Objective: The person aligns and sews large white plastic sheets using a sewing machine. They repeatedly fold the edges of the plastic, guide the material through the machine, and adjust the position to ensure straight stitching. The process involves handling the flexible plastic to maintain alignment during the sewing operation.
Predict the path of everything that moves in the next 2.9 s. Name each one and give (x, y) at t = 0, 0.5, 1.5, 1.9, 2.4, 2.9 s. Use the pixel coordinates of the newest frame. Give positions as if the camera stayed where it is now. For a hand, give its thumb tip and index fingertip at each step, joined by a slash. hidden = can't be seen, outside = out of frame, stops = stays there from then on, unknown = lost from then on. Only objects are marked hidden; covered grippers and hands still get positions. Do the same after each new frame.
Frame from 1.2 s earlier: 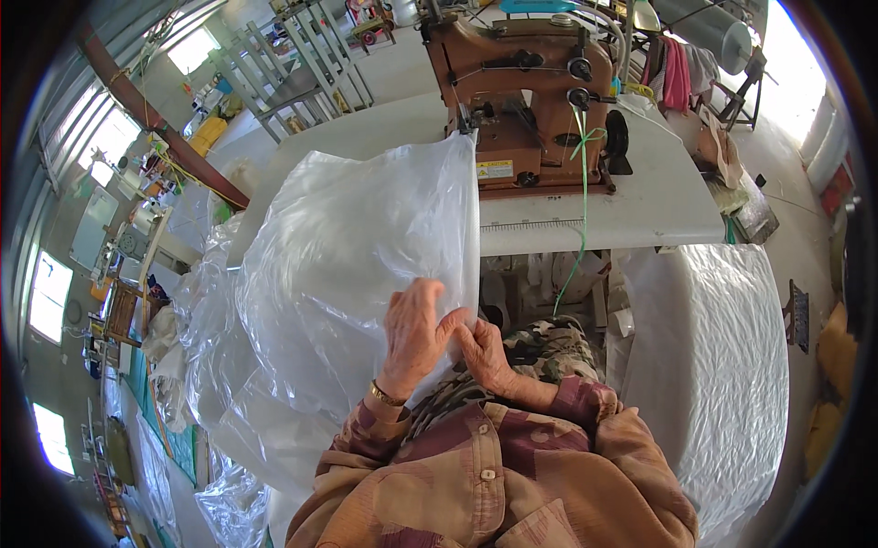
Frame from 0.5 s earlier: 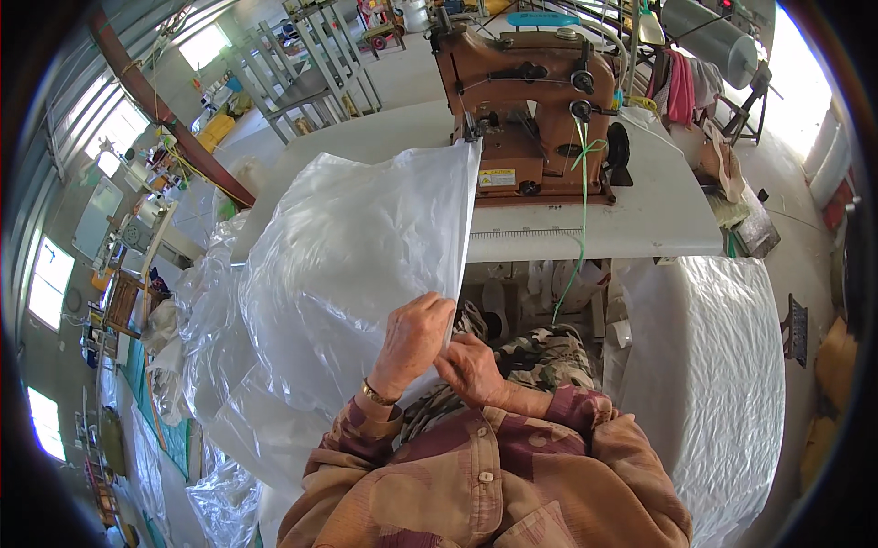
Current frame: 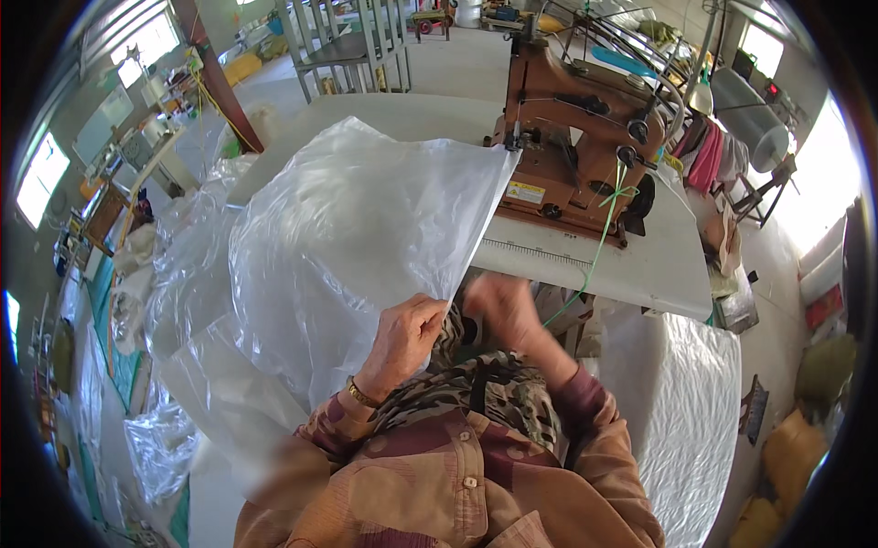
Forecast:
large translucent white plastic sheet: (350, 249) (348, 252) (364, 235) (365, 238) (383, 214) (356, 220)
left hand: (440, 316)/(445, 302) (437, 318)/(442, 289) (471, 319)/(476, 305) (476, 319)/(483, 306) (488, 257)/(494, 249) (502, 186)/(504, 175)
right hand: (471, 291)/(470, 298) (502, 172)/(499, 194) (532, 14)/outside (518, 189)/(530, 200) (501, 207)/(507, 224) (511, 201)/(503, 216)

